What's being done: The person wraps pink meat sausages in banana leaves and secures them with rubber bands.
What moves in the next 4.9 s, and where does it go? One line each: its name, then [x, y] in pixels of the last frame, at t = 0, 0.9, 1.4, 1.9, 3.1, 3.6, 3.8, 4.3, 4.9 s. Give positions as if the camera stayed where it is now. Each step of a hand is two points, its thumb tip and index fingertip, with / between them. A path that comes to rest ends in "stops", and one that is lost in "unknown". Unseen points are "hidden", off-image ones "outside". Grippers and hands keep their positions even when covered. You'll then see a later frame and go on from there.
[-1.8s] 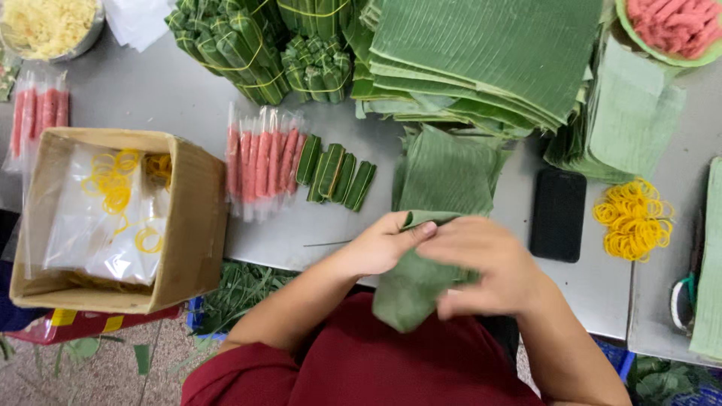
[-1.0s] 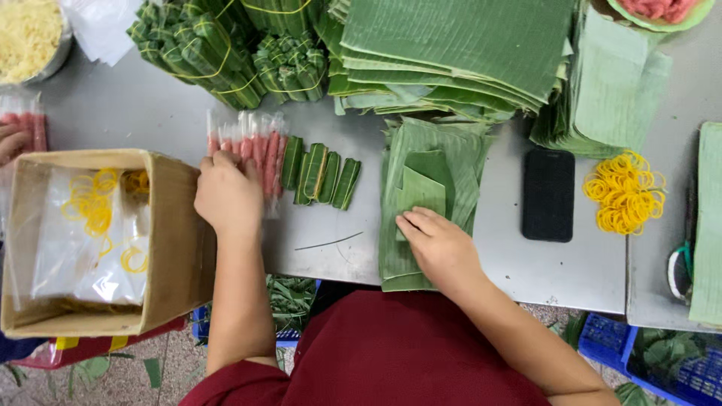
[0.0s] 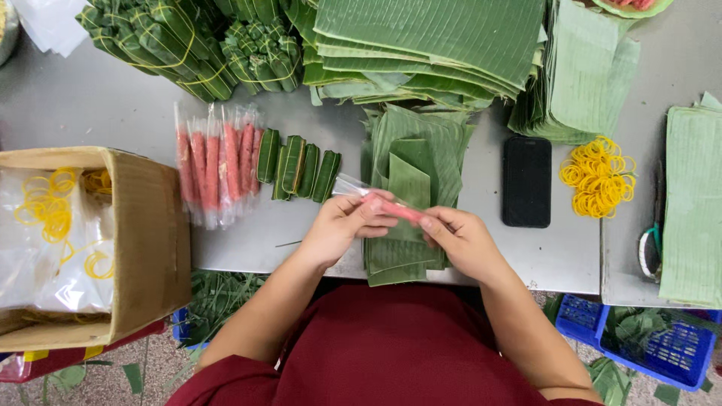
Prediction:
folded banana leaf wrapper: [410, 180] [408, 179] [406, 170] [400, 201] [410, 193] [416, 177] [415, 156] [416, 143] [404, 207]
pink sausage in plastic sleeve: [390, 208] [408, 202] hidden hidden hidden hidden hidden hidden hidden
banana leaf strip: [408, 231] [408, 231] [408, 231] [410, 165] [411, 158] [414, 144] [415, 132] hidden hidden
left hand: [374, 202]/[390, 200] [399, 211]/[404, 200] [399, 196]/[395, 184] [386, 262]/[391, 249] [395, 207]/[399, 191] [403, 182]/[404, 170] [407, 169]/[408, 150] [418, 153]/[411, 127] [411, 214]/[415, 195]
right hand: [423, 226]/[415, 228] [414, 216]/[411, 199] [415, 204]/[412, 190] [409, 241]/[406, 217] [409, 213]/[407, 194] [420, 188]/[418, 170] [425, 177]/[424, 159] [434, 161]/[437, 131] [412, 250]/[404, 204]

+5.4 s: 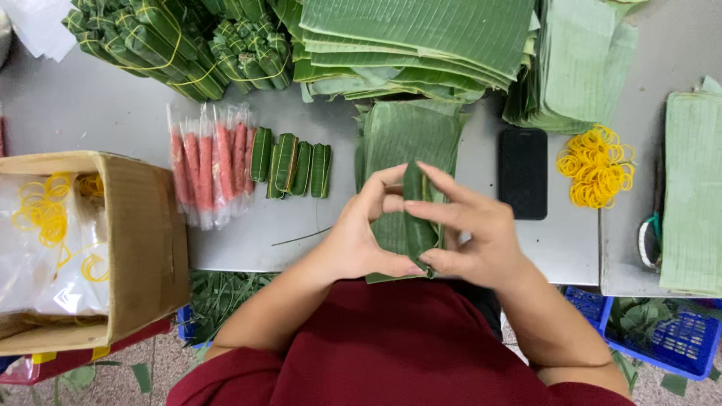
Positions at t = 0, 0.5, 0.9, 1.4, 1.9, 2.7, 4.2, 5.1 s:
folded banana leaf wrapper: [420, 217] [430, 262] [425, 272] [447, 250] [452, 264] [439, 252] [446, 235] [406, 207]
yellow rubber band: hidden hidden hidden hidden hidden hidden [613, 168] [406, 208]
left hand: [420, 273]/[413, 169] [411, 264]/[447, 209] [414, 269]/[460, 246] [425, 282]/[453, 216] [429, 291]/[458, 228] [424, 259]/[443, 202] [436, 276]/[444, 193] [401, 250]/[399, 167]
right hand: [424, 256]/[419, 211] [419, 260]/[415, 244] [409, 272]/[415, 250] [460, 229]/[443, 218] [468, 237]/[458, 230] [436, 272]/[429, 238] [609, 165]/[614, 164] [420, 259]/[426, 258]

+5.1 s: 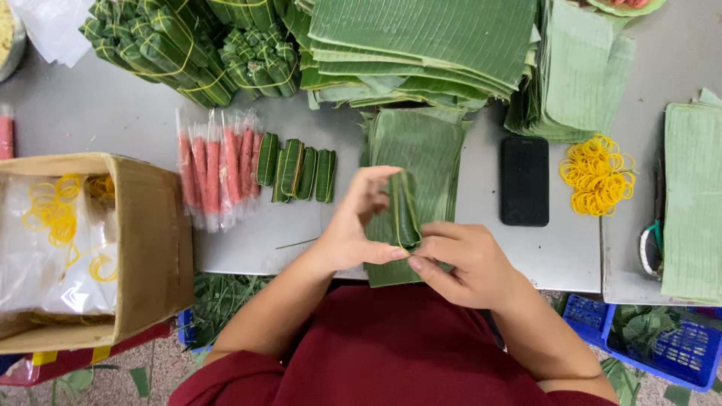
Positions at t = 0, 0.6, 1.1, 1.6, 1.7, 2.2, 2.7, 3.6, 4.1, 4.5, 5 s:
folded banana leaf wrapper: [404, 210] [393, 231] [413, 228] [320, 213] [318, 180] [327, 182] stops
yellow rubber band: [404, 211] [395, 232] [407, 228] [315, 214] hidden hidden hidden hidden hidden hidden hidden
large banana leaf: [421, 30] [421, 30] [421, 30] [421, 30] [421, 30] [488, 13] [410, 89] [380, 116] [204, 178] [290, 93] [596, 201]
left hand: [399, 253]/[396, 171] [417, 247]/[373, 192] [424, 274]/[412, 181] [318, 258]/[319, 180] [300, 228]/[302, 167] [336, 207]/[335, 167] [347, 121]/[357, 107] [324, 156]/[328, 135] [166, 138]/[205, 97] [323, 145]/[320, 123] [494, 239]/[500, 216]
right hand: [418, 262]/[423, 261] [446, 214]/[424, 177] [422, 252]/[410, 203] [397, 150]/[396, 151] [402, 72]/[408, 71] outside [467, 170]/[461, 153] [393, 214]/[391, 214] [552, 161]/[525, 208] [455, 219]/[453, 211] [541, 251]/[551, 239]

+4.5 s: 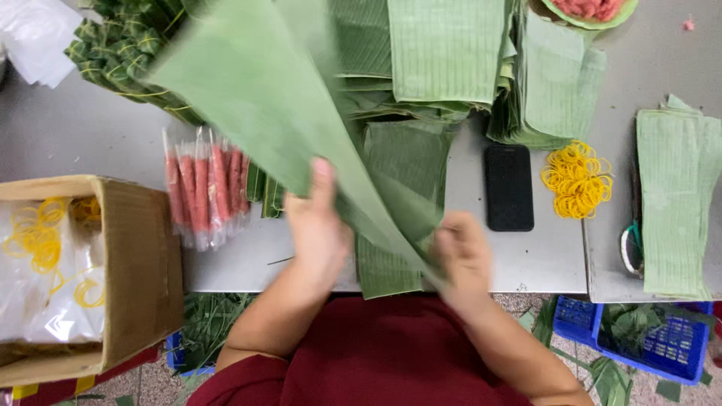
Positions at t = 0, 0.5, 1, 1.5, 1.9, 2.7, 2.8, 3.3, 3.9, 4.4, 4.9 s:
large banana leaf: [282, 113] [574, 204] [304, 132] [288, 165] [293, 130] [265, 154] [276, 156] [364, 172] [391, 190] [373, 257] [375, 264]
pale banana leaf piece: [446, 47] [446, 47] [446, 47] [446, 42] [370, 132] [333, 126] [341, 130] [546, 170] [601, 219] stops
left hand: [316, 160]/[312, 140] [480, 244]/[485, 222] [305, 166]/[302, 150] [306, 188]/[316, 150] [329, 178]/[360, 147] [330, 175]/[326, 157] [342, 180]/[338, 161] [323, 184]/[342, 192] [388, 234]/[398, 213] [351, 208]/[389, 211] [377, 268]/[372, 262]
right hand: [443, 227]/[440, 219] [525, 254]/[533, 242] [680, 193]/[712, 185] [450, 92]/[451, 66] [405, 243]/[390, 232] [551, 210]/[557, 174] [543, 206]/[555, 160] [622, 173]/[617, 162] [574, 209]/[528, 199] [390, 296]/[366, 267] [384, 239]/[387, 230]

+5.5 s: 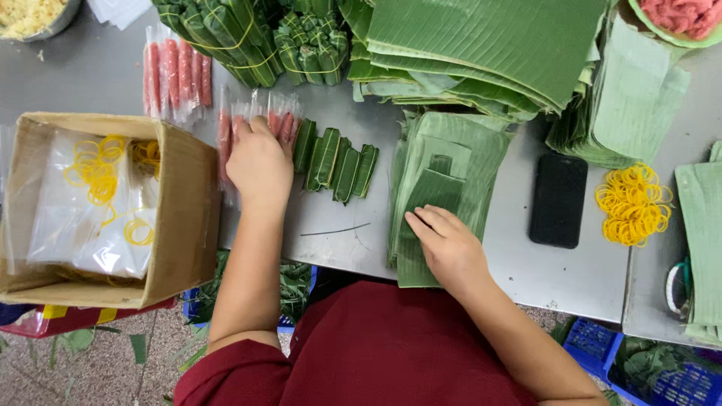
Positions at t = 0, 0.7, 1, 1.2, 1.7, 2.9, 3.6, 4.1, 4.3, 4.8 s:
large banana leaf: [434, 201] [445, 201] [445, 201] [442, 204] [446, 197] [452, 216] [455, 202] [449, 182] [453, 178] [462, 146]
pink sausage in plastic sleeve: [257, 126] [426, 215] [437, 234] [435, 228] hidden hidden hidden hidden hidden hidden
banana leaf strip: [443, 197] [443, 197] [443, 197] [443, 197] [443, 197] [462, 178] [465, 163] [460, 145] [460, 145] [463, 136]
left hand: [280, 140]/[264, 133] [410, 211]/[422, 205] [408, 221]/[410, 226] [416, 223]/[403, 224] [430, 221]/[430, 210] [446, 224]/[439, 207] [443, 210]/[445, 198] [444, 181]/[443, 174] [446, 188]/[453, 169] [450, 157]/[455, 135]
right hand: [424, 235]/[408, 215] [447, 234]/[441, 230] [464, 239]/[463, 254] [455, 233]/[462, 238] [445, 233]/[445, 220] [459, 231]/[466, 217] [454, 223]/[457, 207] [453, 198]/[459, 182] [456, 188]/[462, 171] [463, 164]/[471, 140]

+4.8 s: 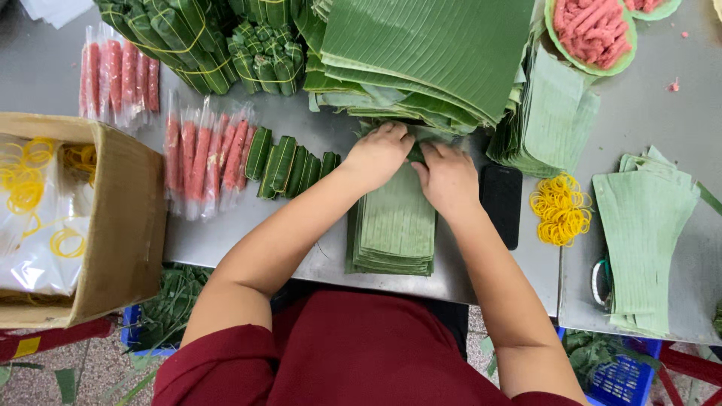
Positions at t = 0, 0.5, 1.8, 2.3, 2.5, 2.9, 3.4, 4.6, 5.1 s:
large banana leaf: [415, 149] [411, 216] [425, 258] [423, 233] [434, 266] [449, 273] [451, 250] [384, 205] [357, 179]
yellow rubber band: hidden hidden hidden hidden hidden hidden [557, 199] [387, 214] [389, 215]
left hand: [405, 161]/[409, 140] [418, 214]/[428, 190] [402, 249]/[432, 220] [421, 273]/[433, 206] [412, 291]/[448, 230] [423, 297]/[462, 229] [432, 284]/[456, 208] [390, 247]/[381, 163] [381, 207]/[349, 147]
right hand: [417, 167]/[423, 144] [425, 205]/[417, 173] [415, 249]/[415, 235] [441, 230]/[436, 208] [445, 233]/[435, 225] [462, 242]/[458, 239] [543, 202]/[548, 197] [407, 257]/[408, 257] [461, 255]/[424, 255]

